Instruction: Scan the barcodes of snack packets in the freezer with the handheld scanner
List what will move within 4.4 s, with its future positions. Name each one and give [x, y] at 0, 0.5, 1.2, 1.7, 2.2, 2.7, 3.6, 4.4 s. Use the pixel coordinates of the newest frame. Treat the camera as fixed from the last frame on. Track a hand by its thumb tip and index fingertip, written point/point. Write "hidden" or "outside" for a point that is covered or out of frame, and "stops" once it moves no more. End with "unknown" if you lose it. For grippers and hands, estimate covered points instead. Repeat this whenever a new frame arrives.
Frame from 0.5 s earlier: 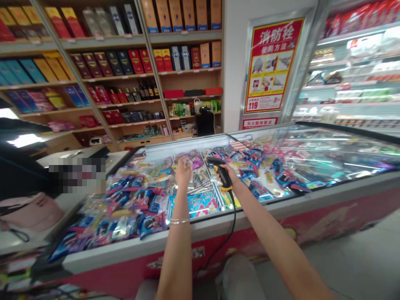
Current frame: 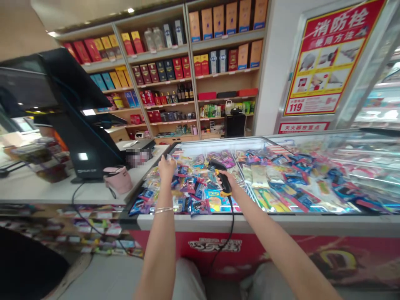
black and yellow barcode scanner: [222, 176] [216, 179] [217, 179] [219, 180] [296, 171] [338, 187] [333, 190] [253, 168]
clear snack packet: [193, 165] [158, 172] [157, 172] [157, 172] hidden hidden hidden hidden
clear packet with yellow snack: hidden hidden hidden hidden hidden hidden [285, 174] [220, 161]
right hand: [218, 171]/[217, 174] [213, 174]/[212, 176] [212, 175]/[214, 176] [213, 176]/[215, 178] [285, 165]/[286, 166] [325, 177]/[326, 180] [323, 180]/[322, 182] [246, 163]/[248, 164]

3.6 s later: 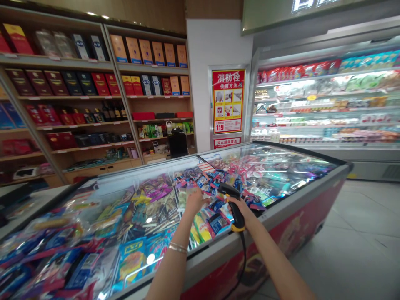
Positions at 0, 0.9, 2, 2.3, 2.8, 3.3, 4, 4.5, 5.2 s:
black and yellow barcode scanner: [234, 204] [170, 201] [167, 208] [167, 208] [164, 211] [120, 243] [121, 244] [142, 242] [242, 223]
clear packet with yellow snack: [204, 197] [135, 201] [138, 205] [136, 203] [114, 203] [3, 249] outside outside hidden
left hand: [208, 199]/[203, 194] [138, 199]/[135, 195] [143, 208]/[140, 199] [141, 207]/[139, 199] [123, 202]/[118, 195] [34, 242]/[13, 237] [35, 258]/[17, 251] [39, 243]/[20, 237] [172, 222]/[168, 205]
right hand: [226, 197]/[227, 199] [162, 197]/[165, 198] [158, 207]/[162, 205] [157, 208]/[161, 207] [153, 208]/[156, 207] [107, 242]/[113, 239] [109, 244]/[115, 240] [126, 242]/[135, 234] [229, 214]/[233, 216]

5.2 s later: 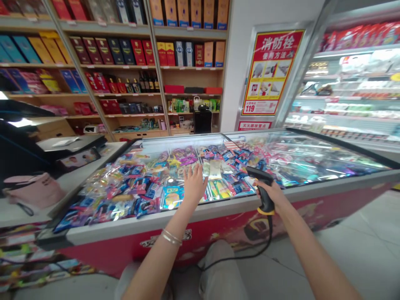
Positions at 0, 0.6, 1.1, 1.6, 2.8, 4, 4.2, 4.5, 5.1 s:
black and yellow barcode scanner: [264, 188] [266, 189] [261, 187] [225, 178] [189, 179] [172, 189] [172, 190] [172, 190] [175, 191]
blue and pink snack packet: hidden [240, 174] [232, 172] [203, 157] [137, 163] [124, 183] stops
left hand: [206, 177]/[204, 165] [244, 177]/[232, 170] [232, 177]/[228, 168] [199, 166]/[199, 154] [139, 168]/[132, 160] [129, 188]/[129, 179] [128, 189]/[129, 180] [126, 191]/[129, 181] [126, 192]/[129, 182]
right hand: [254, 180]/[256, 183] [258, 180]/[260, 182] [254, 180]/[257, 181] [217, 173]/[224, 169] [180, 173]/[187, 172] [164, 185]/[166, 187] [165, 186]/[167, 187] [165, 185]/[167, 187] [168, 185]/[171, 186]

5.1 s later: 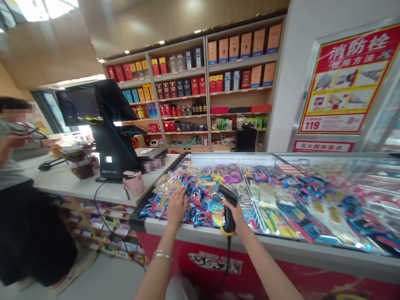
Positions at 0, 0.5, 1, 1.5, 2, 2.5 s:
black and yellow barcode scanner: [229, 208] [228, 208] [228, 209] [273, 208] [369, 234] [368, 241]
left hand: [185, 197]/[187, 189] [185, 197]/[187, 189] [185, 197]/[187, 188] [194, 190]/[193, 182] [302, 217]/[287, 204] [295, 220]/[289, 207]
right hand: [223, 201]/[223, 202] [223, 201]/[223, 203] [223, 200]/[223, 202] [266, 199]/[268, 200] [353, 220]/[358, 222] [355, 227]/[362, 230]

